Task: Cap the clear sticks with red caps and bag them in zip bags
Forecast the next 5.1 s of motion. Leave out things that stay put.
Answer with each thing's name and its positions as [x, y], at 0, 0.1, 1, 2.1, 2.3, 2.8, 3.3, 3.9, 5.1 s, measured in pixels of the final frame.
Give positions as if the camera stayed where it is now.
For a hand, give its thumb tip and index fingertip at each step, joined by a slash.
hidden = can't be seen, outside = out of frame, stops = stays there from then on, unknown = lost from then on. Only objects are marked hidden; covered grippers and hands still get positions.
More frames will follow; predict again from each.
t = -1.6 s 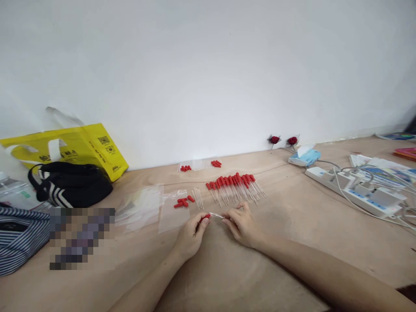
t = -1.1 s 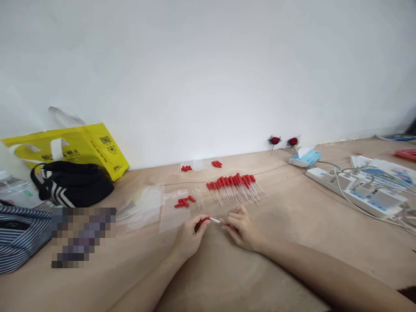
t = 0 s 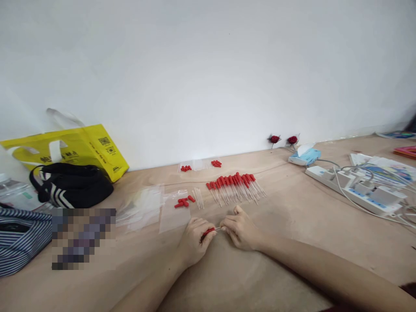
red cap: [209, 231] [209, 231] hidden [201, 188] stops
clear stick: [221, 229] [221, 228] [223, 193] [204, 199] [204, 199] hidden hidden hidden hidden
red cap: [179, 205] [179, 205] [179, 205] [178, 209] [179, 208] [180, 207] [199, 224] [199, 218] [204, 218]
clear stick: hidden hidden hidden hidden hidden [200, 200] [218, 210] [224, 219] [218, 218]
left hand: [216, 231]/[216, 235] [216, 231]/[216, 235] [182, 209]/[183, 204] [180, 210]/[183, 205] [181, 209]/[183, 207] [184, 208]/[186, 202] [199, 226]/[200, 227] [202, 219]/[206, 220] [208, 220]/[211, 220]
right hand: [225, 227]/[223, 232] [224, 227]/[222, 233] [224, 196]/[221, 193] [214, 196]/[213, 195] [205, 199]/[207, 200] [203, 199]/[207, 200] [225, 212]/[229, 213] [229, 216]/[229, 218] [225, 221]/[217, 218]

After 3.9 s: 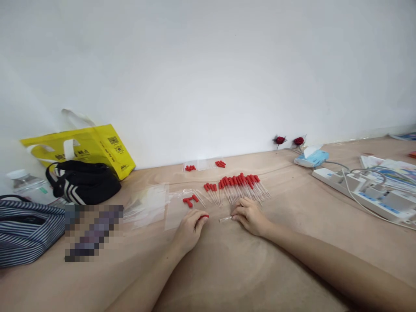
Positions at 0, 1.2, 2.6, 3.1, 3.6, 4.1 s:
red cap: [203, 217] [208, 217] [211, 224] [225, 184] hidden hidden
clear stick: [228, 218] [222, 217] [221, 223] [229, 194] hidden hidden
left hand: [206, 217]/[210, 219] [212, 219]/[215, 220] [215, 224]/[215, 228] [186, 206]/[187, 201] [191, 206]/[193, 203] [189, 206]/[187, 208]
right hand: [233, 215]/[233, 218] [229, 220]/[221, 217] [226, 226]/[221, 226] [226, 196]/[225, 193] [219, 195]/[220, 194] [205, 197]/[208, 197]

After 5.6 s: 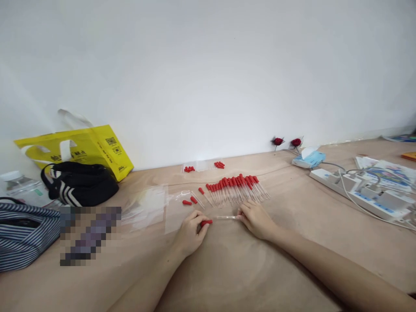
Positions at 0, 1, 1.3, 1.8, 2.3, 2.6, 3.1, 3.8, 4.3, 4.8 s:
red cap: [206, 223] [208, 220] [209, 221] [209, 222] [213, 227] [213, 228] [208, 221] hidden hidden hidden
clear stick: [228, 218] [224, 218] [223, 218] [221, 223] [224, 226] [223, 227] [219, 221] [213, 198] hidden hidden
left hand: [207, 223]/[211, 224] [211, 221]/[214, 217] [211, 221]/[215, 220] [213, 222]/[216, 224] [216, 227]/[217, 230] [216, 228]/[217, 232] [211, 222]/[213, 224] [189, 210]/[190, 201] [186, 206]/[189, 200] [184, 206]/[185, 204]
right hand: [237, 216]/[239, 218] [231, 216]/[233, 220] [230, 217]/[231, 221] [228, 223]/[224, 225] [232, 225]/[229, 228] [232, 226]/[227, 230] [227, 225]/[222, 223] [213, 196]/[213, 201] [209, 197]/[212, 198] [204, 199]/[207, 200]

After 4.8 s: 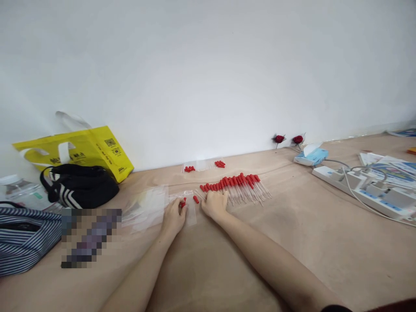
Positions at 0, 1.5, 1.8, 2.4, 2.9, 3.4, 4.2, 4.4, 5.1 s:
red cap: [183, 203] [210, 219] [211, 217] [210, 218] [209, 225] [211, 230] [210, 223] [207, 213] hidden
clear stick: [202, 198] [226, 215] [228, 213] [223, 218] [222, 223] [223, 227] [220, 222] [221, 217] hidden
left hand: [185, 206]/[186, 204] [213, 220]/[216, 220] [211, 219]/[216, 214] [211, 219]/[215, 219] [213, 224]/[215, 227] [217, 229]/[218, 233] [212, 223]/[214, 225] [208, 218]/[208, 208] [198, 218]/[189, 207]
right hand: [204, 199]/[208, 200] [234, 213]/[235, 215] [234, 213]/[232, 214] [231, 221]/[226, 223] [231, 224]/[228, 228] [232, 226]/[226, 229] [229, 224]/[218, 221] [229, 220]/[218, 216] [218, 192]/[219, 191]

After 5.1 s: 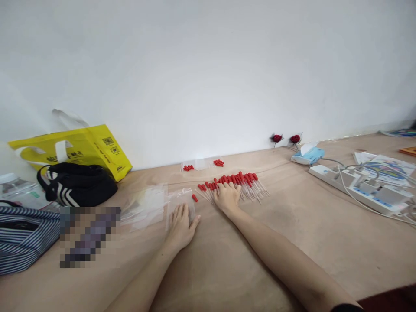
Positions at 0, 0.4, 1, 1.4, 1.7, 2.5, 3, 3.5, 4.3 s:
red cap: [194, 198] [194, 196] [198, 203] [217, 221] [220, 222] [209, 212] [206, 212] [210, 213] [207, 217]
clear stick: hidden hidden hidden hidden [229, 218] [225, 208] [225, 207] [223, 214] [219, 218]
left hand: [197, 216]/[188, 205] [198, 219]/[190, 209] [193, 217]/[191, 213] [213, 223]/[219, 215] [218, 221]/[222, 222] [206, 215]/[212, 212] [206, 214]/[209, 213] [210, 216]/[214, 211] [210, 217]/[213, 219]
right hand: [216, 190]/[217, 189] [194, 195]/[199, 193] [199, 203]/[203, 204] [223, 227]/[223, 219] [229, 224]/[228, 222] [232, 209]/[233, 212] [232, 211]/[226, 213] [227, 218]/[223, 218] [224, 225]/[222, 225]

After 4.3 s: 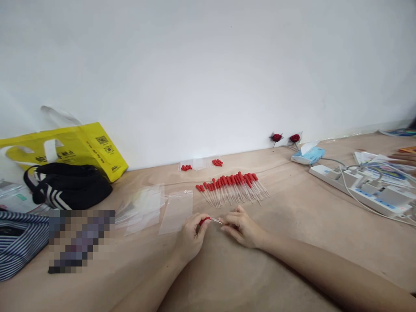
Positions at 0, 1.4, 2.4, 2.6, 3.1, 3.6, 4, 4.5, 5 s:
left hand: [208, 220]/[212, 222] [213, 226]/[217, 226] [195, 215]/[189, 206] [196, 215]/[190, 206] [196, 217]/[190, 207] [202, 220]/[199, 203] [217, 246]/[217, 219] unknown
right hand: [223, 228]/[221, 229] [224, 225]/[220, 224] [223, 187]/[223, 192] [219, 191]/[220, 194] [214, 198]/[218, 197] [230, 227]/[222, 207] [236, 255]/[219, 230] [236, 241]/[224, 222] [236, 242]/[224, 223]

